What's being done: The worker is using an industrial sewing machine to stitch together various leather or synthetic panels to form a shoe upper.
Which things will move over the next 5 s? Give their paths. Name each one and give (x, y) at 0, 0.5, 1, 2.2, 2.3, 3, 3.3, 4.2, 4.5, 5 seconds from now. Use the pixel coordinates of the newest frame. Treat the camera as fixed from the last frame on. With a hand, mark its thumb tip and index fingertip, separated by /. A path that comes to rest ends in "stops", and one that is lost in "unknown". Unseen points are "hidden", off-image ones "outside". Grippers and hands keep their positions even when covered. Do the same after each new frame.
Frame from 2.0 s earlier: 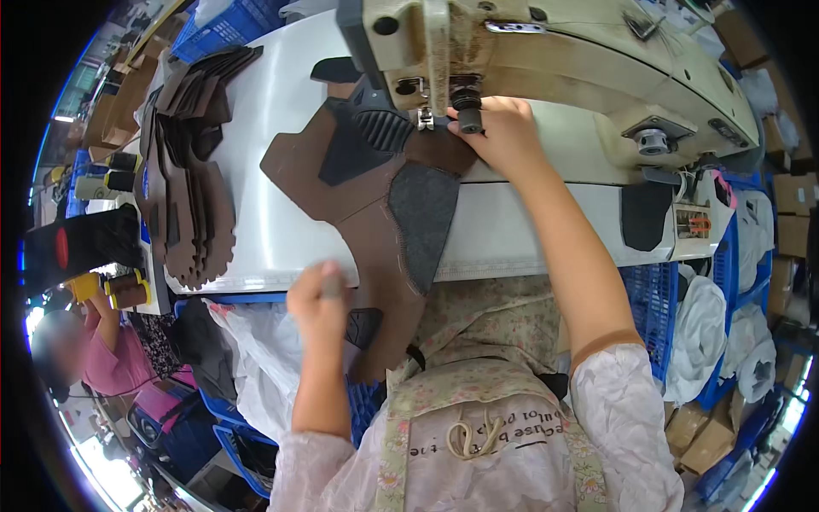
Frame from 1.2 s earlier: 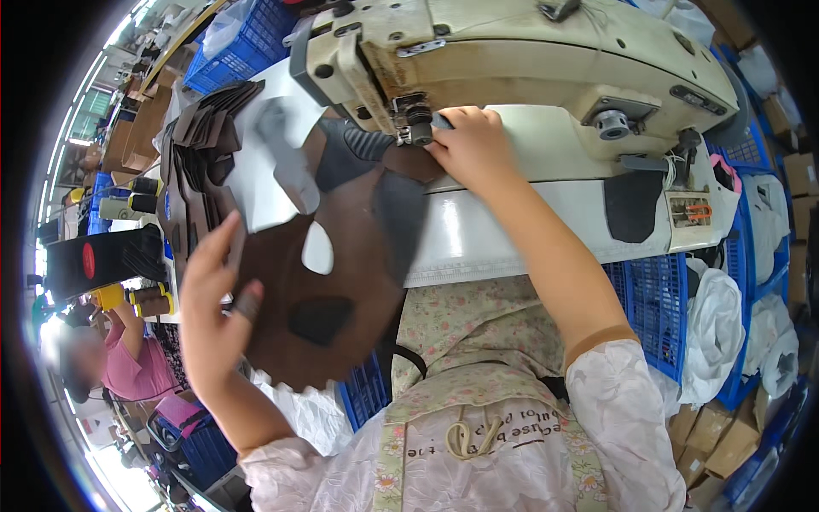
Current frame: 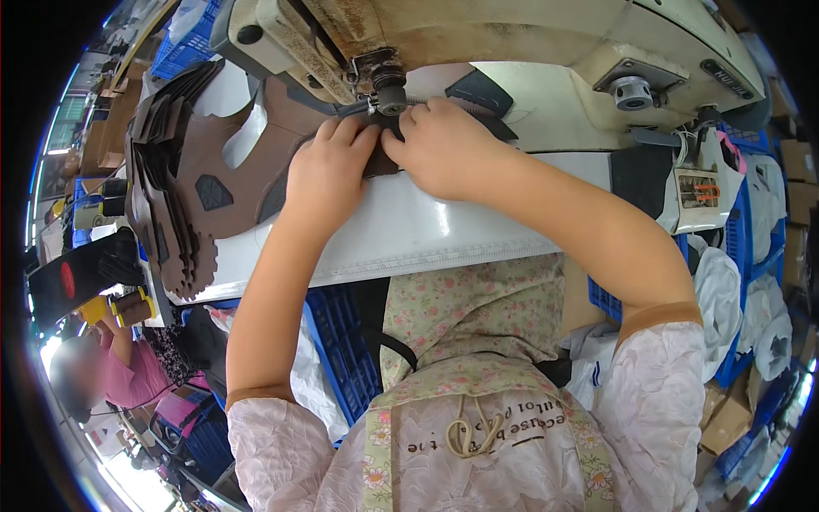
brown shoe upper with dark panels: (284, 134) (281, 130) (281, 130) (287, 121) (287, 121) (286, 120) (285, 117) (279, 109) (280, 102) (278, 99)
left hand: (345, 173)/(374, 135) (349, 170)/(376, 130) (353, 163)/(376, 126) (354, 168)/(377, 127) (354, 168)/(376, 127) (347, 167)/(374, 135) (348, 164)/(374, 132) (331, 150)/(367, 122) (332, 149)/(365, 119) (342, 139)/(356, 120)
right hand: (423, 165)/(400, 136) (428, 147)/(403, 129) (432, 143)/(407, 126) (434, 141)/(405, 125) (434, 142)/(404, 125) (435, 139)/(407, 121) (441, 135)/(409, 119) (437, 152)/(417, 132) (434, 145)/(414, 127) (430, 148)/(404, 133)

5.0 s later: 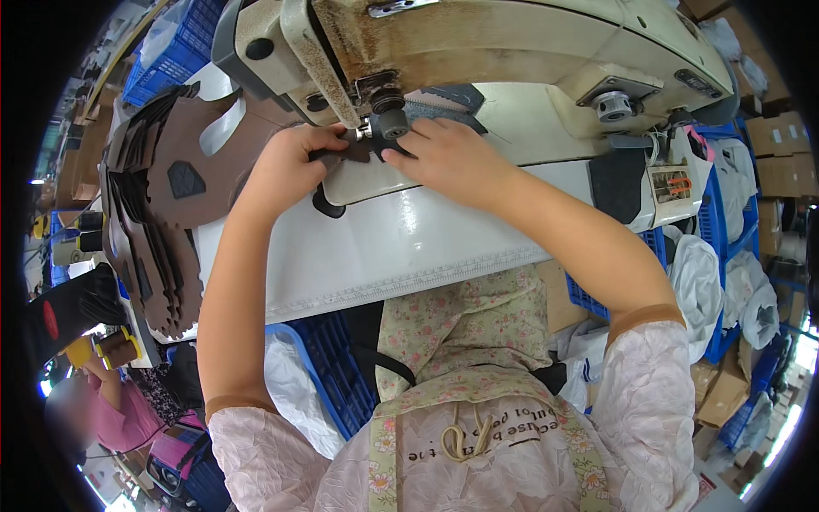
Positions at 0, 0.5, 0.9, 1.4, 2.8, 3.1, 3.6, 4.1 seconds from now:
brown shoe upper with dark panels: (260, 124) (257, 122) (256, 123) (257, 122) (251, 118) (252, 114) (260, 104) (270, 113)
left hand: (326, 163)/(338, 144) (316, 163)/(342, 138) (321, 159)/(344, 136) (317, 158)/(346, 132) (328, 137)/(344, 120) (336, 132)/(344, 122) (334, 142)/(355, 120) (348, 133)/(356, 125)
right hand: (414, 169)/(389, 155) (397, 161)/(396, 150) (402, 164)/(378, 142) (394, 154)/(397, 148) (371, 143)/(384, 122) (371, 142)/(386, 122) (383, 123)/(395, 111) (429, 129)/(393, 118)

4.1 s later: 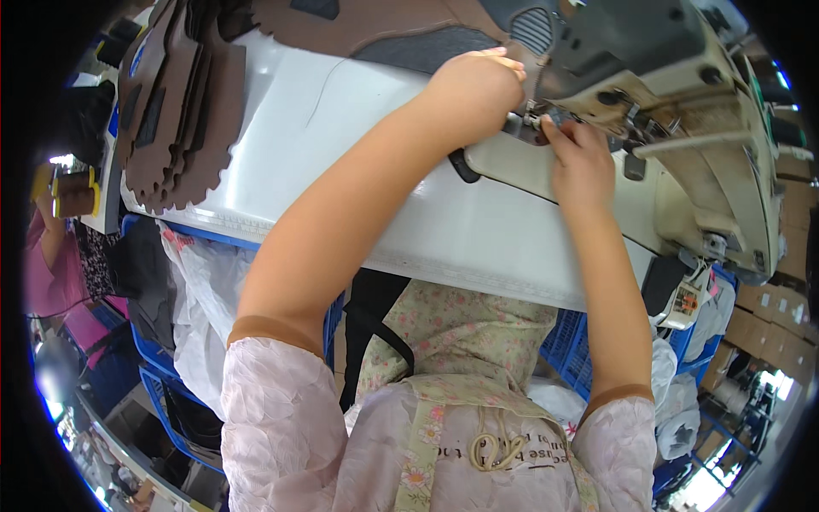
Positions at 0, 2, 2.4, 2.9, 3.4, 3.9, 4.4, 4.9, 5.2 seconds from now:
brown shoe upper with dark panels: (429, 26) (407, 19) (395, 14) (399, 13) (373, 22) (374, 10) (397, 6) (408, 15) outside
orange thread snips: (687, 303) (687, 303) (687, 303) (687, 303) (683, 306) (709, 318) (560, 262) (595, 208) (562, 229)
left hand: (496, 102)/(505, 100) (462, 93)/(482, 81) (463, 96)/(484, 84) (461, 94)/(482, 82) (430, 79)/(446, 67) (429, 65)/(479, 61) (453, 84)/(467, 78) (480, 90)/(506, 78) (467, 64)/(503, 48)
right hand: (562, 151)/(541, 120) (761, 266)/(758, 258) (758, 258)/(760, 254) (750, 263)/(738, 262) (677, 302)/(679, 292) (702, 308)/(699, 300) (497, 249)/(556, 156) (521, 161)/(593, 120) (506, 207)/(541, 166)

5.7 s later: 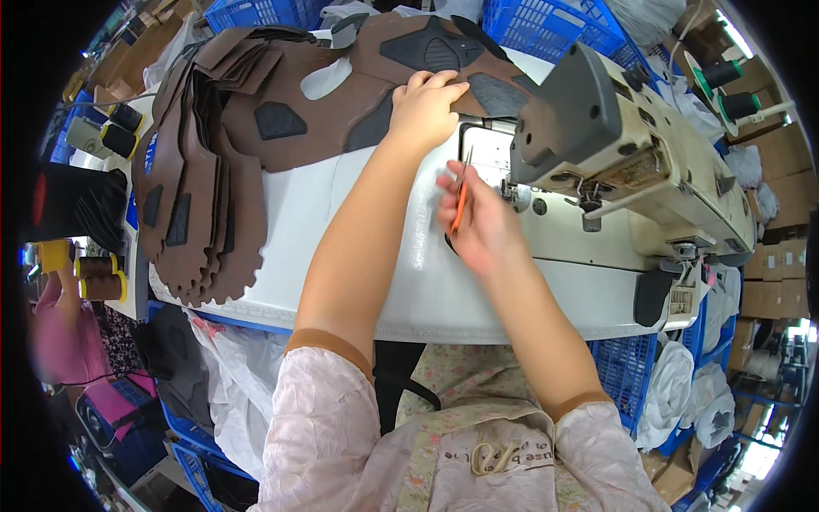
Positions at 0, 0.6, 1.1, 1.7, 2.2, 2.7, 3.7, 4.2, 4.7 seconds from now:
brown shoe upper with dark panels: (367, 83) (373, 85) (375, 81) outside (129, 341) (295, 432) (309, 432) (299, 432) (282, 444)
orange thread snips: (461, 198) (476, 146) (507, 298) (550, 315) (648, 430) (593, 482) (584, 465) (530, 486) (531, 511)
right hand: (466, 164)/(446, 170) (496, 130)/(473, 120) (494, 283)/(468, 273) (550, 301)/(505, 279) (625, 415)/(618, 361) (572, 474)/(560, 437) (550, 454)/(556, 425) (495, 468)/(520, 466) (496, 486)/(516, 490)

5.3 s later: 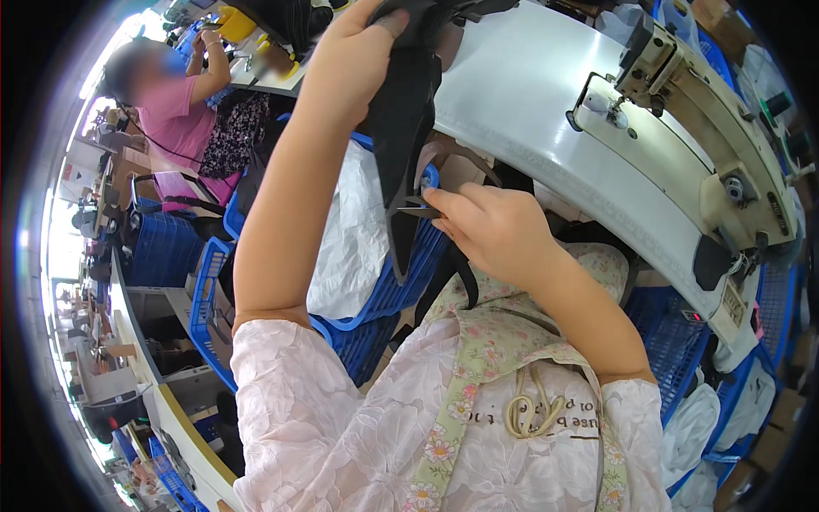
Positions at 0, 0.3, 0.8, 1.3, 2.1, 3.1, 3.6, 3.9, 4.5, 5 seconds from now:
brown shoe upper with dark panels: (407, 90) (412, 96) (429, 102) (436, 114) (158, 306) hidden hidden hidden hidden hidden
second brown shoe upper with dark panels: (398, 21) (398, 21) (398, 21) (398, 21) (398, 21) (397, 24) outside outside (452, 42) (467, 59)
orange thread snips: (426, 211) (433, 217) (434, 210) (444, 224) (458, 245) (597, 223) (618, 232) (728, 303) (733, 309) (733, 309)
left hand: (404, 18)/outside (416, 17)/outside (420, 20)/outside (418, 15)/outside (159, 297)/(153, 287) (406, 15)/(372, 4) outside outside (398, 88)/(388, 84) (422, 121)/(414, 112)
right hand: (444, 223)/(432, 199) (455, 235)/(444, 206) (470, 236)/(447, 205) (480, 246)/(461, 218) (473, 255)/(459, 227) (583, 233)/(591, 212) (610, 240)/(621, 218) (730, 310)/(733, 294) (693, 265)/(700, 288) (694, 267)/(703, 288)

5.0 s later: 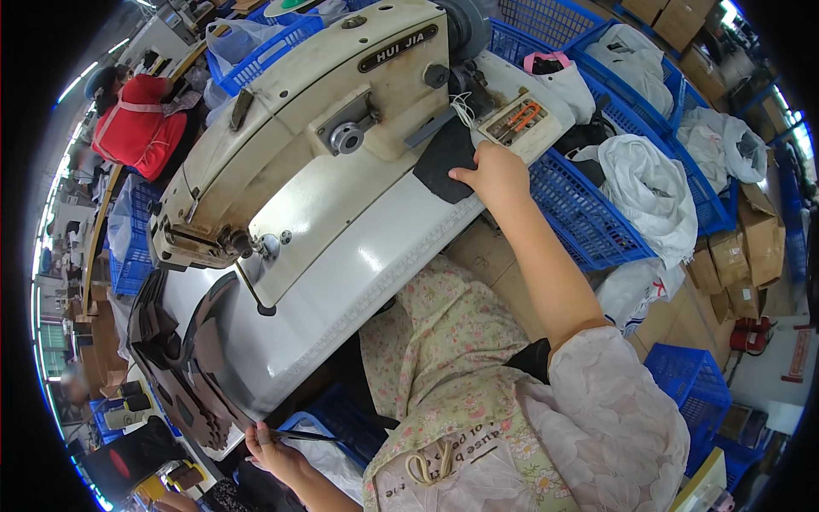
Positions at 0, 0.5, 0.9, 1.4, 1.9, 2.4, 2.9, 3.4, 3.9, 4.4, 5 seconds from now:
second brown shoe upper with dark panels: (209, 365) (219, 371) (227, 377) (250, 380) (238, 388) (289, 347) (287, 342) (284, 330) (278, 329) (278, 321) (274, 315)
dark gray leather patch: (445, 164) (445, 165) (445, 165) (398, 241) (321, 392) (302, 344) (282, 299) (273, 298) (271, 296) (265, 287) (260, 282)
left hand: (257, 426)/(249, 424) (270, 424)/(263, 421) (282, 423)/(273, 416) (308, 406)/(300, 391) (319, 395)/(315, 380) (304, 345)/(306, 326) (286, 306)/(281, 280) (290, 310)/(284, 285) (287, 311)/(283, 285) (276, 303)/(272, 278) (270, 296)/(265, 274)
right hand: (452, 178)/(481, 167) (452, 178)/(480, 165) (452, 165)/(470, 167) (412, 245)/(431, 241) (343, 366)/(355, 354) (325, 283)/(332, 268) (324, 317)/(310, 274) (321, 318)/(305, 271) unknown

